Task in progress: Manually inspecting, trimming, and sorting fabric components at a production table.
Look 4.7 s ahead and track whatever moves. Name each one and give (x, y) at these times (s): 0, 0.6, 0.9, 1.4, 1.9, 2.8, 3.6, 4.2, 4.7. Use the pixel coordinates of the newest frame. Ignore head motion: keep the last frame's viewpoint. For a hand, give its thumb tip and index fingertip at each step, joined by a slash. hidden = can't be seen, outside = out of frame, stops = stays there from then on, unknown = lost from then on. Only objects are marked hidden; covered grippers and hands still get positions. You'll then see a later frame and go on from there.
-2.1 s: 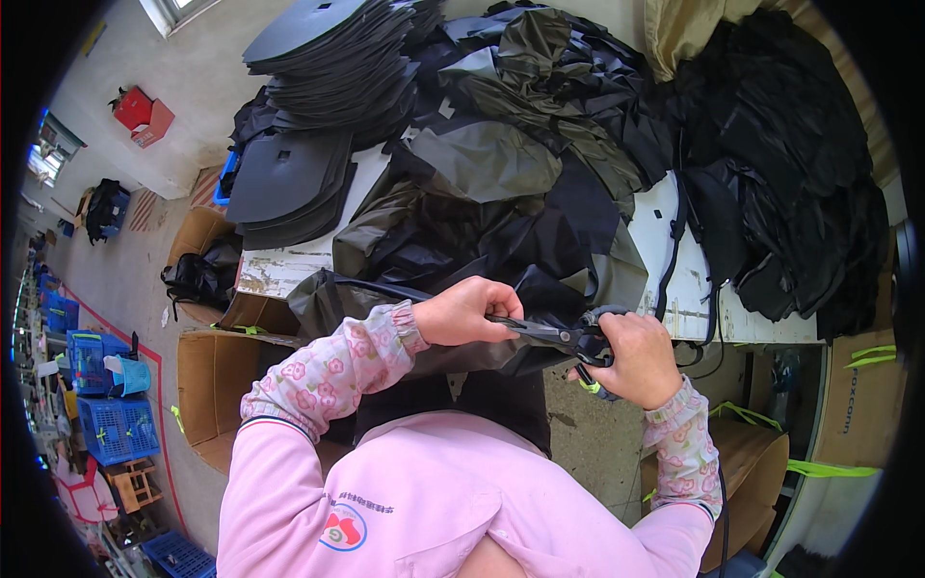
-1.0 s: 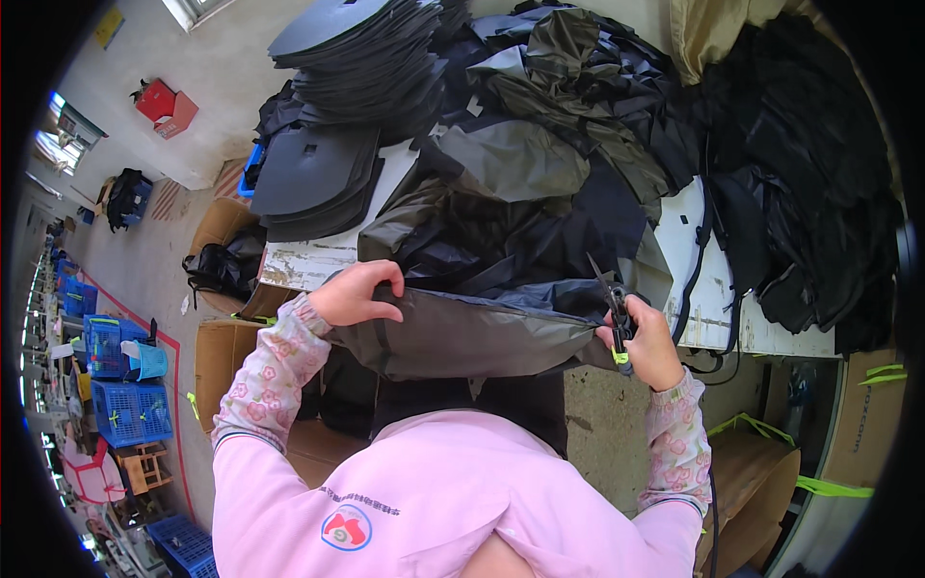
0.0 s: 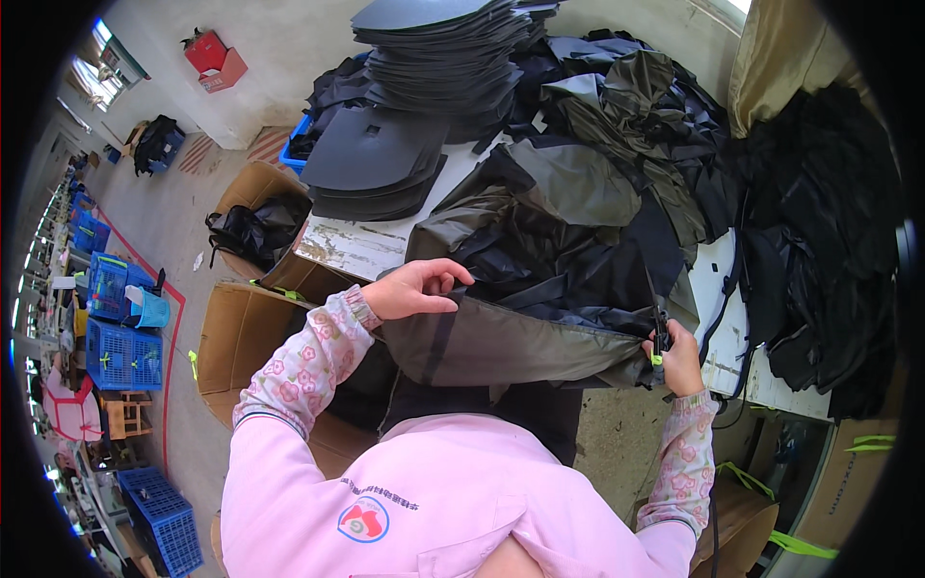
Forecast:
black scissors with neon-green ribbon: (661, 325) (655, 320) (655, 318) (565, 318) (562, 324) (564, 336) (573, 330) (578, 336) (557, 343)
olive and black fabric cover: (523, 332) (529, 336) (528, 334) (510, 333) (504, 340) (512, 346) (512, 354) stops
left hand: (455, 310)/(464, 292) (464, 319)/(463, 305) (469, 319)/(469, 307) (490, 317)/(489, 303) (499, 326)/(495, 310) (501, 329)/(497, 315) (496, 344)/(500, 335) (486, 353)/(495, 341) (490, 349)/(504, 341)
right hand: (647, 347)/(660, 340) (645, 340)/(656, 334) (645, 338)/(656, 331) (583, 343)/(603, 312) (572, 353)/(593, 326) (561, 367)/(593, 343) (567, 358)/(581, 340) (571, 364)/(590, 346) (571, 375)/(590, 340)

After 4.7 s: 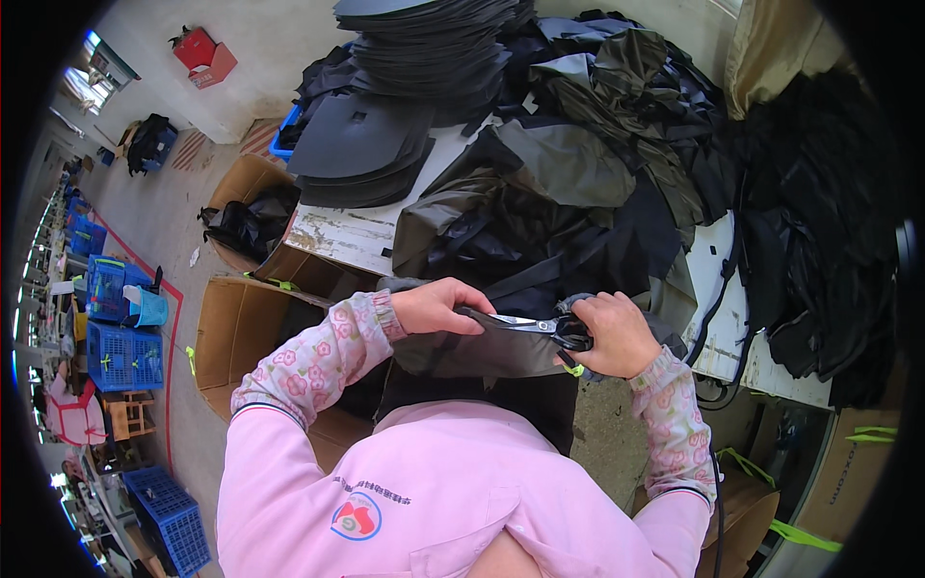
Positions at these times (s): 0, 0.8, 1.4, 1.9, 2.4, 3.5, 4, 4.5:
black scissors with neon-green ribbon: (549, 327) (547, 329) (550, 330) (661, 269) (647, 293) (670, 330) (679, 336) (677, 333)
olive and black fabric cover: (499, 344) (494, 345) (493, 344) (524, 286) (544, 231) (540, 253) (534, 252) (541, 242)
left hand: (481, 334)/(495, 325) (481, 331)/(496, 324) (481, 333)/(476, 319) (493, 214)/(489, 196) (558, 306)/(574, 283) (493, 302)/(501, 278) (413, 275)/(405, 237) (426, 259)/(430, 248)
right hand: (564, 360)/(584, 324) (555, 362)/(579, 330) (560, 362)/(588, 336) (647, 286)/(659, 267) (632, 306)/(649, 292) (651, 333)/(666, 331) (664, 336)/(672, 331) (665, 336)/(674, 329)

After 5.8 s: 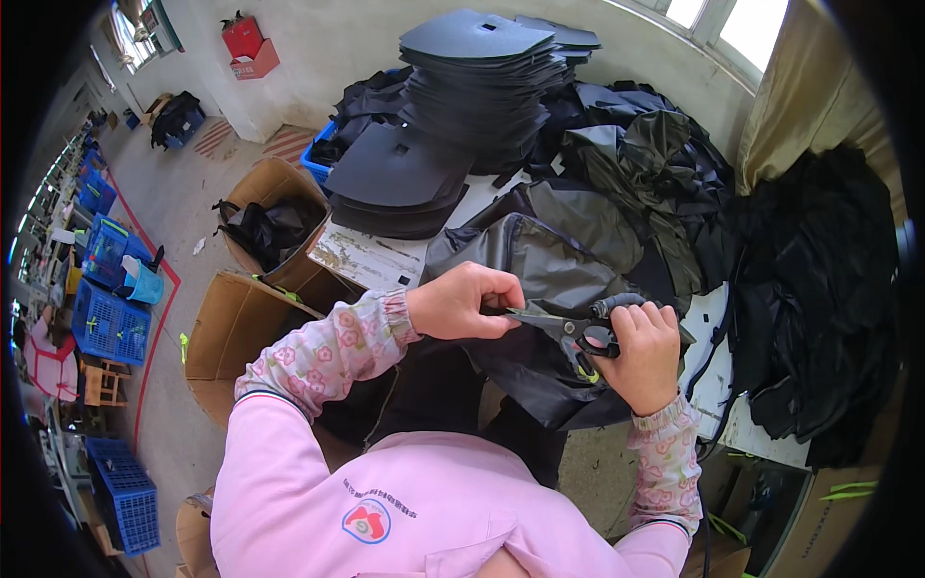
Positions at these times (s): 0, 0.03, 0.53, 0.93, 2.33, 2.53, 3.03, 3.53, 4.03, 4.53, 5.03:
black scissors with neon-green ribbon: (571, 328) (570, 328) (687, 339) (642, 343) (707, 313) (751, 361) (773, 402) (717, 423) (648, 446) (585, 457) (633, 428)
olive and black fabric cover: (549, 282) (548, 282) (332, 246) (275, 186) hidden hidden hidden hidden hidden hidden hidden
olive and black fabric cover: (600, 217) (600, 217) (600, 217) (600, 217) (588, 329) (610, 390) (610, 359) (579, 395) (542, 415) (496, 393) (516, 364)
left hand: (510, 329)/(516, 321) (508, 329)/(513, 321) (155, 118)/(154, 117) (229, 134)/(215, 125) (606, 451)/(626, 440) (688, 378)/(688, 361) (626, 236)/(626, 223) (491, 426)/(489, 392) (446, 429)/(455, 415) (492, 319)/(491, 317) (483, 252)/(480, 257)
right hand: (592, 346)/(620, 328) (592, 346)/(620, 329) (665, 341)/(688, 342) (619, 352)/(642, 349) (677, 332)/(668, 314) (696, 380)/(715, 340) (715, 425)/(728, 378) (699, 415)/(712, 409) (628, 462)/(638, 443) (553, 485)/(576, 458) (599, 436)/(618, 429)

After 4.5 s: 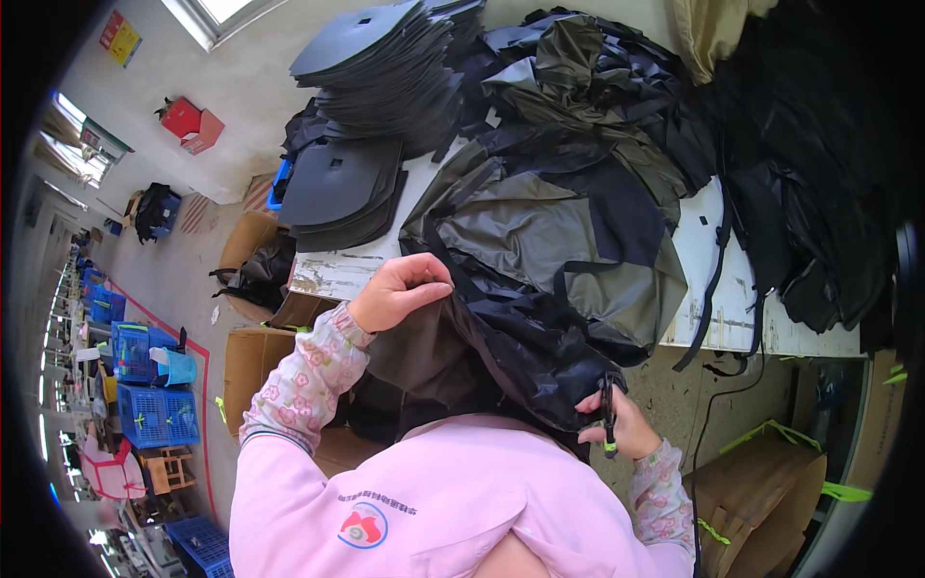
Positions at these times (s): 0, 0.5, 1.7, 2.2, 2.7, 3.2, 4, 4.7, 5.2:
black scissors with neon-green ribbon: (607, 405) (648, 361) (563, 276) (515, 269) (605, 271) (613, 309) (630, 336) (689, 326) (736, 305)
olive and black fabric cover: (484, 361) (495, 327) (468, 319) (466, 320) (490, 318) (491, 326) (518, 343) (533, 335) (547, 184)
left hand: (446, 289)/(447, 287) (418, 228)/(417, 233) (433, 260)/(435, 248) (457, 276)/(459, 264) (420, 265)/(420, 249) (572, 330)/(578, 298) (578, 345)/(585, 333) (590, 305)/(592, 292) (362, 215)/(378, 186)
right hand: (579, 443)/(598, 408) (612, 379)/(632, 366) (553, 312)/(587, 276) (521, 314)/(554, 271) (576, 300)/(609, 281) (592, 327)/(612, 314) (639, 370)/(667, 341) (666, 341)/(696, 331) (700, 308)/(716, 307)

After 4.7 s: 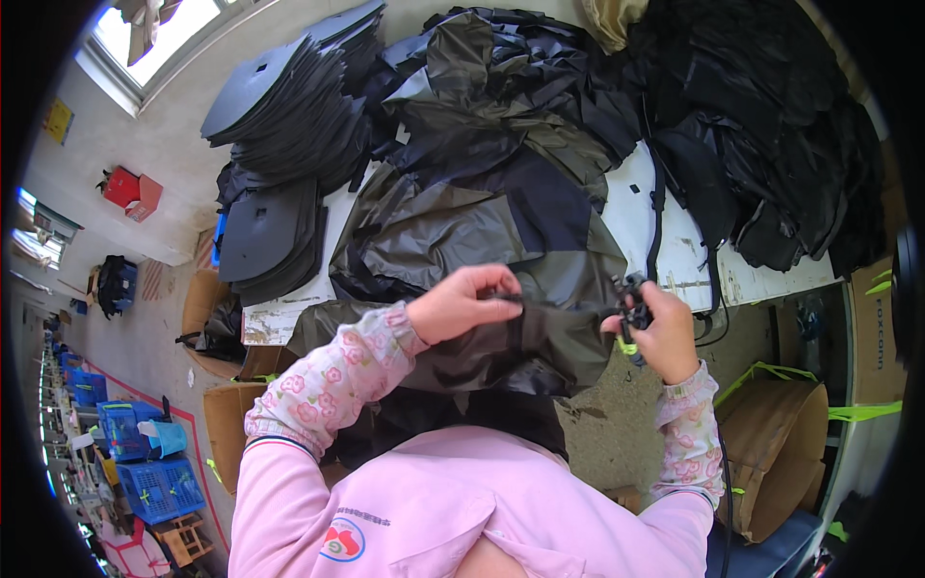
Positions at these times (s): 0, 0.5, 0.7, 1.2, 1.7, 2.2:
black scissors with neon-green ribbon: (632, 305) (678, 274) (631, 288) (551, 253) (576, 270) (582, 268)
olive and black fabric cover: (470, 347) (447, 198) (484, 268) (469, 287) (461, 299) (472, 300)
left hand: (516, 308)/(517, 294) (276, 270)/(286, 238) (373, 396)/(383, 399) (381, 278)/(382, 265) (336, 268)/(341, 263) (377, 291)/(385, 278)
right hand: (609, 326)/(640, 308) (637, 285)/(657, 280) (601, 295)/(619, 281) (557, 268)/(564, 250) (576, 284)/(580, 270) (581, 275)/(587, 269)

